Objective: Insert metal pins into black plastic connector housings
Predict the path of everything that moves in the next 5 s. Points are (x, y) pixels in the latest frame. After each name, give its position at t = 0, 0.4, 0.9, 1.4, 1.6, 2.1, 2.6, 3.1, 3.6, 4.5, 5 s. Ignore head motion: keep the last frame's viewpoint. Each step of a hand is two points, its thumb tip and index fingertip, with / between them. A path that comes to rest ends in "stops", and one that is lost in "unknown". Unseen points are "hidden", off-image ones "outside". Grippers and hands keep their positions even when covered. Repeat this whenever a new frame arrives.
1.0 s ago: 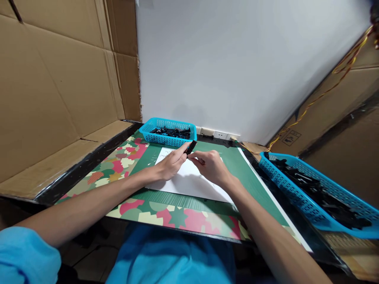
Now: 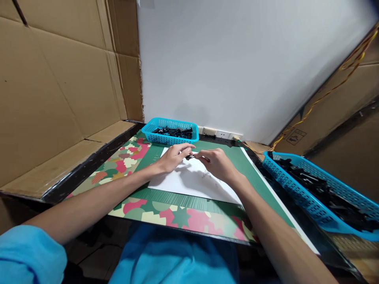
black plastic connector housing: (191, 155) (193, 158) (194, 163) (195, 166) (195, 166) (195, 166) (195, 166) (194, 166) (194, 166) (195, 164) (204, 156)
left hand: (193, 151)/(197, 149) (194, 162)/(192, 157) (193, 166)/(190, 167) (196, 169)/(192, 173) (196, 168)/(193, 171) (196, 169)/(192, 173) (194, 169)/(193, 172) (195, 169)/(193, 172) (194, 169)/(192, 172) (195, 167)/(192, 169) (193, 155)/(197, 151)
right hand: (198, 157)/(196, 162) (199, 160)/(197, 162) (204, 146)/(199, 141) (198, 143)/(197, 148) (198, 142)/(201, 151) (199, 141)/(204, 151) (196, 144)/(202, 153) (197, 146)/(203, 156) (199, 146)/(204, 156) (208, 140)/(211, 151) (225, 133)/(221, 135)

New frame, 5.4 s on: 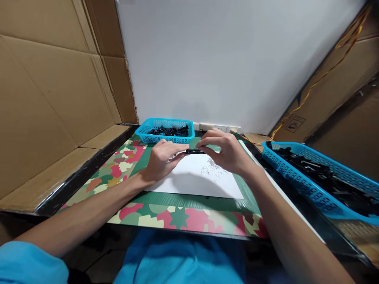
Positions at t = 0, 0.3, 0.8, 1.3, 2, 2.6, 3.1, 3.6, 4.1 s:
black plastic connector housing: (194, 151) (193, 151) (191, 151) (195, 148) (194, 163) stops
left hand: (185, 152)/(189, 148) (184, 152)/(189, 149) (186, 153)/(189, 148) (190, 152)/(190, 148) (193, 166)/(192, 165) (193, 167)/(192, 166) (193, 166)/(191, 168) (192, 165)/(189, 170) (193, 165)/(188, 169)
right hand: (201, 146)/(196, 150) (198, 148)/(190, 153) (197, 147)/(189, 155) (204, 142)/(198, 145) (191, 148)/(202, 156) (187, 150)/(197, 159) (187, 151)/(197, 161) (188, 151)/(198, 161) (190, 147)/(200, 158)

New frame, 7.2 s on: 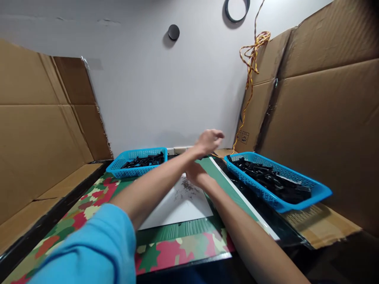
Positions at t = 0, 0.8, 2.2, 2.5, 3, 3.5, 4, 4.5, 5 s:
left hand: (220, 140)/(226, 140) (143, 165)/(143, 162) (162, 183)/(162, 182) (163, 185)/(158, 183) (161, 181)/(163, 176) (162, 180)/(163, 184) (161, 179)/(160, 184) (159, 178)/(159, 181) (157, 177)/(157, 182)
right hand: (179, 168)/(181, 163) (182, 179)/(181, 183) (179, 190)/(181, 191) (178, 188)/(179, 188) (177, 188)/(179, 189) (162, 178)/(166, 180) (162, 177)/(165, 178) (159, 179)/(164, 181) (158, 180)/(163, 181)

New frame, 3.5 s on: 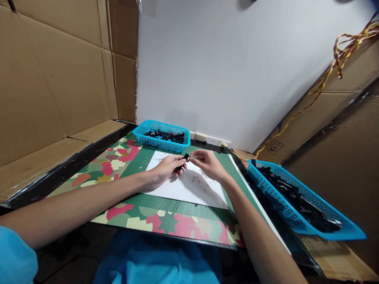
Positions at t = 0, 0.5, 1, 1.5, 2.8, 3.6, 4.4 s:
left hand: (189, 160)/(187, 164) (188, 158)/(184, 163) (185, 157)/(184, 160) (183, 155)/(181, 160) (182, 150)/(181, 156) (184, 154)/(182, 162) (180, 164)/(182, 161)
right hand: (189, 158)/(190, 161) (188, 157)/(189, 159) (186, 158)/(187, 161) (184, 158)/(187, 161) (184, 164)/(178, 164) (184, 165)/(178, 164) (193, 163)/(187, 165)

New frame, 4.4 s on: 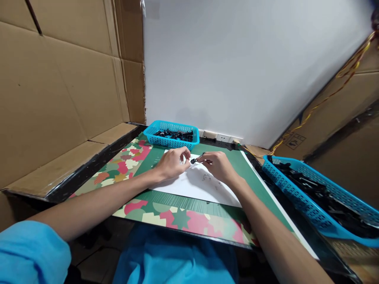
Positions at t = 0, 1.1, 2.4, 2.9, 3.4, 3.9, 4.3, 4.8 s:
left hand: (190, 162)/(192, 159) (191, 168)/(191, 168) (191, 168)/(189, 168) (191, 168)/(190, 168) (191, 168)/(190, 168) (190, 167)/(189, 169) (191, 166)/(191, 166) (191, 167)/(194, 165)
right hand: (203, 161)/(197, 163) (198, 166)/(194, 167) (202, 153)/(198, 161) (197, 164)/(196, 167) (197, 166)/(198, 170) (197, 167)/(198, 171) (200, 163)/(197, 166) (199, 155)/(198, 158)

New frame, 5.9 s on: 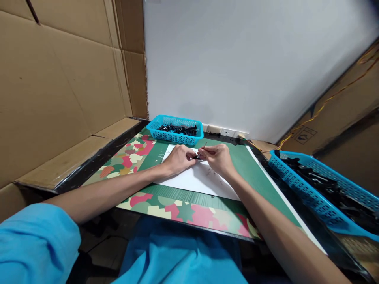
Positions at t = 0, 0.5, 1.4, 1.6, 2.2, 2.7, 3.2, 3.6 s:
black plastic connector housing: (195, 158) (198, 157) (192, 149) (191, 147) (185, 145) (198, 149) (185, 138) (183, 139)
left hand: (195, 159)/(197, 163) (196, 159)/(199, 160) (194, 139)/(192, 142) (194, 140)/(191, 142) (192, 144)/(191, 143) (196, 151)/(198, 149) (186, 142)/(188, 138) (185, 141)/(187, 137)
right hand: (199, 149)/(199, 156) (199, 148)/(200, 154) (209, 170)/(209, 170) (211, 173)/(209, 173) (207, 172)/(204, 171) (206, 158)/(208, 160) (206, 164)/(213, 167) (200, 154)/(195, 152)

